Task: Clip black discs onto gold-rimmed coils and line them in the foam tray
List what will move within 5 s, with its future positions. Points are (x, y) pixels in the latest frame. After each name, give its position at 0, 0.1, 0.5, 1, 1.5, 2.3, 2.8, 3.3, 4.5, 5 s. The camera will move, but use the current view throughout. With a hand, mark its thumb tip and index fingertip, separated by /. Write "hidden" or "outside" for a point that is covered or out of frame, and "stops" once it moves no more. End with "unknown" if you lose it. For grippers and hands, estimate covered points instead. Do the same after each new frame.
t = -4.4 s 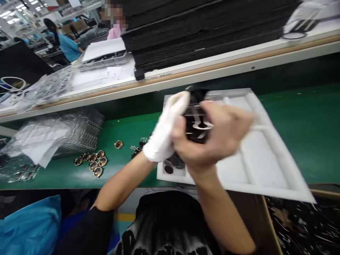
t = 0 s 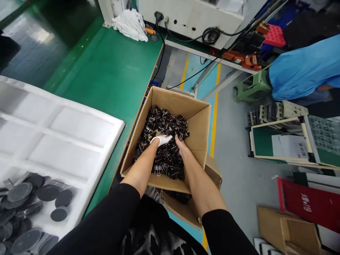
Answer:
second handful of black binder clips: (169, 147) (169, 147) (166, 146) (166, 141) (176, 131) hidden outside outside hidden hidden

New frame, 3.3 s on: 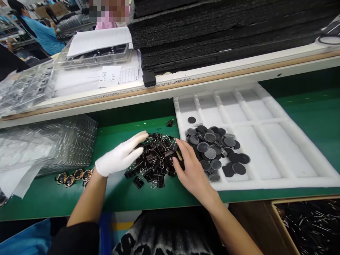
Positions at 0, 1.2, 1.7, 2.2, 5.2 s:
left hand: (141, 149)/(147, 134) (202, 136)/(188, 135) outside (304, 229)/(287, 212) unknown

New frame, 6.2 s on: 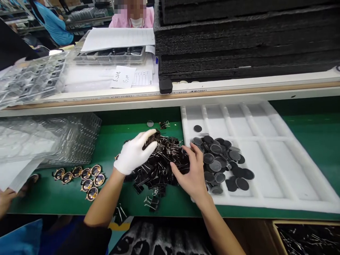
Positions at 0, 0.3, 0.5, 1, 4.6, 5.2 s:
black binder clip: (121, 215) (121, 215) (121, 215) (121, 215) (99, 218) (107, 218)
left hand: (155, 141)/(156, 131) (153, 133)/(158, 134) (155, 134)/(158, 134) (164, 125)/(164, 129) unknown
right hand: (173, 162)/(181, 147) (172, 159)/(177, 148) (172, 160)/(175, 149) (175, 162)/(178, 149) (106, 205)/(109, 201) unknown

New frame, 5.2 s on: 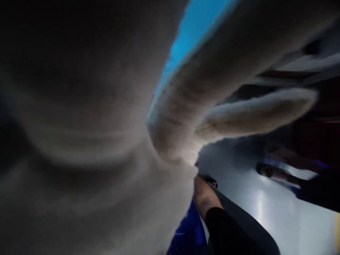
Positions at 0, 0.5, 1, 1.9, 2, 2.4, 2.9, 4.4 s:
black binder clip: (205, 172) (224, 197) hidden hidden hidden hidden hidden hidden

